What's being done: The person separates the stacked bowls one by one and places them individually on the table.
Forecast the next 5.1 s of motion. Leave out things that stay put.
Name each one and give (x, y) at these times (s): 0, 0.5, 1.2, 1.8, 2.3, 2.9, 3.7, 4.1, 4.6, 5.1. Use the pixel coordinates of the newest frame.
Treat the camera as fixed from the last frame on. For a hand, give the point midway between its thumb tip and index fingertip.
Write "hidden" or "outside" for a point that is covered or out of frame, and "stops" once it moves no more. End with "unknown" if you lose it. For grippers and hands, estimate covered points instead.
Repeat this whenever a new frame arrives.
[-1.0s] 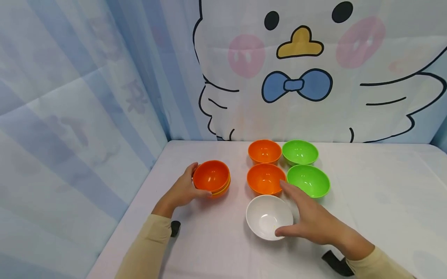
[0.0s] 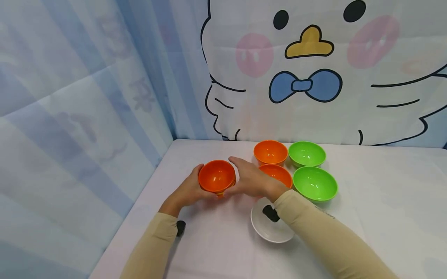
dark orange bowl: (217, 177) (216, 176) (216, 176) (216, 176) (217, 174) (216, 176) (220, 169) (234, 165) (279, 178) (310, 197)
right hand: (226, 174) (220, 178) (220, 176) (221, 172) (221, 171) (220, 173) (225, 165) (237, 162) (282, 177) (311, 196)

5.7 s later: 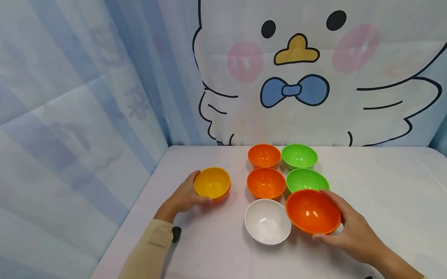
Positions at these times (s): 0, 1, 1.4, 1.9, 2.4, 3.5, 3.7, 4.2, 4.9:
dark orange bowl: (313, 212) (316, 224) stops
right hand: (315, 210) (316, 220) (320, 223) (318, 223) (319, 222) (231, 175) (224, 177) (222, 181) (219, 186)

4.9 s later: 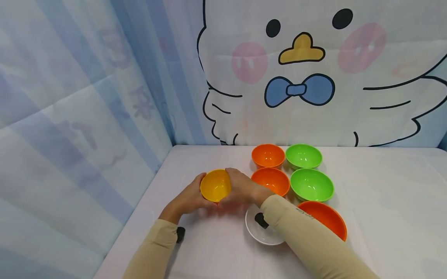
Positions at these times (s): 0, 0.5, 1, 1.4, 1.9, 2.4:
yellow bowl: (217, 186) (217, 186) (217, 184) (223, 174) (270, 165) (327, 179)
orange bowl: hidden hidden (212, 199) (219, 194) (227, 194) (233, 195)
left hand: (217, 186) (215, 186) (215, 187) (217, 188) (222, 190) (228, 193)
right hand: (222, 186) (221, 184) (222, 182) (229, 172) (274, 165) (329, 178)

